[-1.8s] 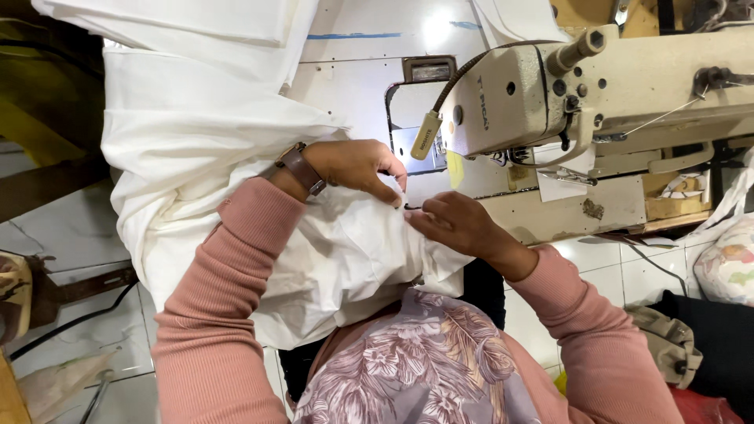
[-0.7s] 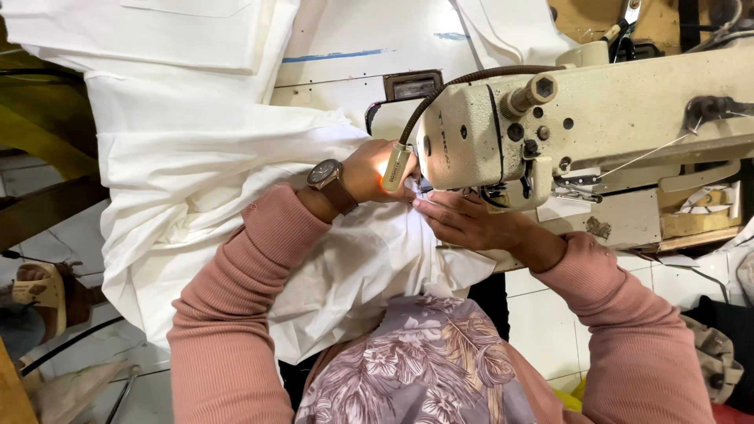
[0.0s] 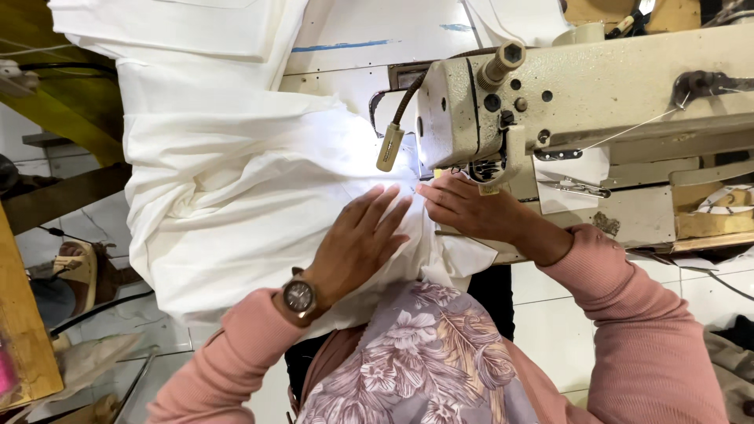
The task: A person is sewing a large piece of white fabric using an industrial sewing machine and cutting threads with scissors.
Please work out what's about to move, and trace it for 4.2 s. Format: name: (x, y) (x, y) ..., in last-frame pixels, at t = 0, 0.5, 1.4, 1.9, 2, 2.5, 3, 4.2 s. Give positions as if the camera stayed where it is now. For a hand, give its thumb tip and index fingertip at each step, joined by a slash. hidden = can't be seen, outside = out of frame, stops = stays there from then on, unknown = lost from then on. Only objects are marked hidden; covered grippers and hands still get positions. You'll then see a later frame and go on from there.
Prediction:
large white fabric garment: (277, 200) (269, 178) (271, 166) (270, 152) (270, 152) (269, 162) (267, 163) (272, 153)
left hand: (407, 230)/(410, 194) (405, 211)/(414, 185) (411, 202)/(417, 175) (414, 201)/(418, 160) (413, 200)/(416, 160) (413, 196)/(416, 156) (415, 191)/(420, 148) (413, 190)/(420, 166)
right hand: (436, 207)/(431, 201) (421, 212)/(423, 203) (436, 199)/(424, 177) (434, 181)/(455, 151) (441, 180)/(462, 152) (498, 197)/(515, 182) (517, 214)/(535, 205) (618, 201)/(639, 194)

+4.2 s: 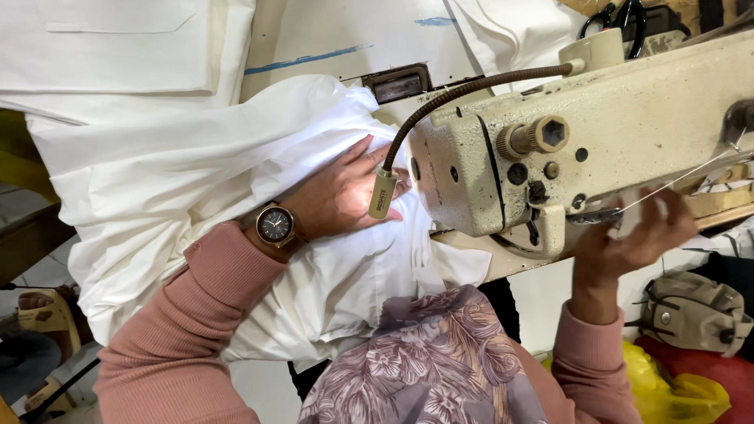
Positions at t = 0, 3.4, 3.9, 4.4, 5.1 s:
large white fabric garment: (236, 203) (241, 286) (241, 292) (245, 286) (253, 295)
metal thread snips: (576, 192) (576, 192) (576, 192) (576, 192) (458, 231)
left hand: (400, 219)/(404, 189) (354, 301)/(354, 299) (374, 322)/(374, 317) (345, 259)/(354, 261) (333, 277)/(337, 254)

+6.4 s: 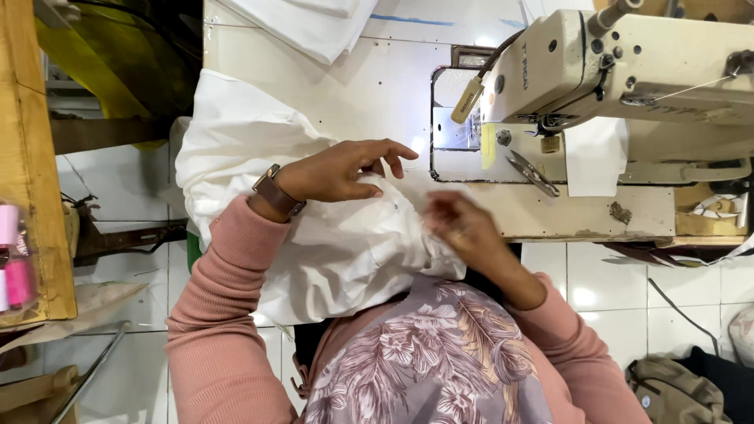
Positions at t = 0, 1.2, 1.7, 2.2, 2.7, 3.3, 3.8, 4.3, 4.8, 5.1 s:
large white fabric garment: (306, 212) (372, 215) (421, 230) (404, 227) (383, 232) (365, 254) (352, 244) (358, 260) (357, 250) (368, 262)
left hand: (377, 190)/(412, 157) (306, 142)/(298, 117) (341, 151)/(334, 155) (356, 146)/(368, 126) (355, 150)/(362, 144) (350, 246)/(354, 227) (388, 186)/(402, 183) (412, 172)/(427, 189) (419, 191)/(418, 198) (417, 187)/(403, 206)
right hand: (434, 219)/(437, 198) (542, 262)/(542, 252) (664, 255)/(675, 252) (605, 235)/(613, 227) (406, 200)/(410, 160) (411, 220)/(403, 226) (390, 235)/(379, 219) (450, 239)/(450, 228) (499, 242)/(506, 238) (744, 230)/(738, 235)

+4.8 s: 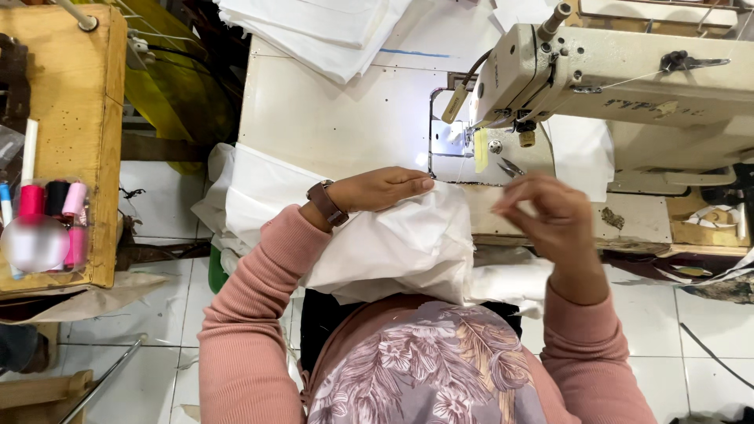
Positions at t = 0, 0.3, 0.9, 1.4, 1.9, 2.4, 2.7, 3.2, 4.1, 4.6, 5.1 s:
large white fabric garment: (371, 236) (380, 236) (391, 228) (371, 223) (368, 219) (375, 221) (371, 219) (382, 212) (380, 210) (382, 216) (378, 208)
metal thread snips: (514, 170) (514, 170) (514, 170) (514, 170) (514, 170) (514, 170) (514, 170) (514, 170) (514, 170) (514, 170) (534, 182)
left hand: (428, 181)/(427, 192) (424, 168)/(412, 188) (433, 184)/(449, 170) (447, 203)/(419, 189) (465, 216)/(447, 220) (329, 262)/(324, 282) (150, 319)/(159, 340) (446, 275)/(445, 272) (447, 283)/(428, 287) (446, 265)/(451, 285) (453, 197)/(462, 214)
right hand: (496, 214)/(502, 210) (747, 232)/(743, 238) (430, 213)/(426, 205) (447, 175)/(436, 165) (456, 163)/(445, 154) (459, 158)/(450, 150) (454, 153)/(443, 146) (457, 154)/(447, 145) (458, 153)/(447, 145) (486, 180)/(484, 187) (541, 197)/(528, 176)

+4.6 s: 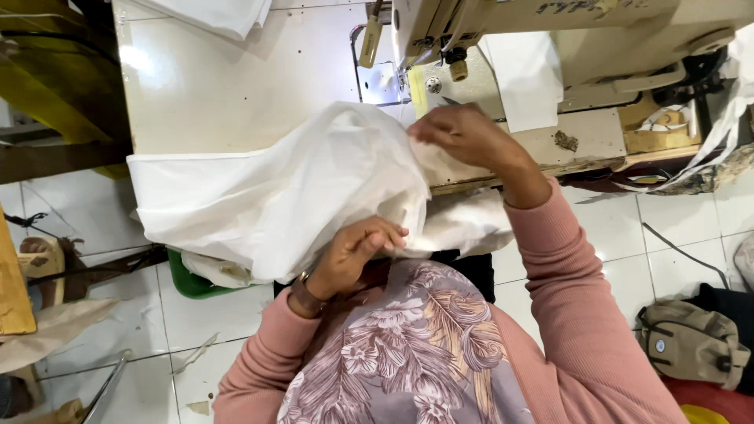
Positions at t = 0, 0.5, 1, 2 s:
large white fabric garment: (306, 191) (298, 183) (284, 186) (270, 190)
metal thread snips: (452, 102) (464, 121) (415, 195) (393, 192)
left hand: (382, 232)/(392, 250) (377, 155)/(390, 172) (377, 157)/(390, 173) (356, 163)/(370, 179)
right hand: (414, 127)/(417, 134) (477, 134)/(461, 113) (428, 200)/(422, 185) (414, 199)/(411, 184)

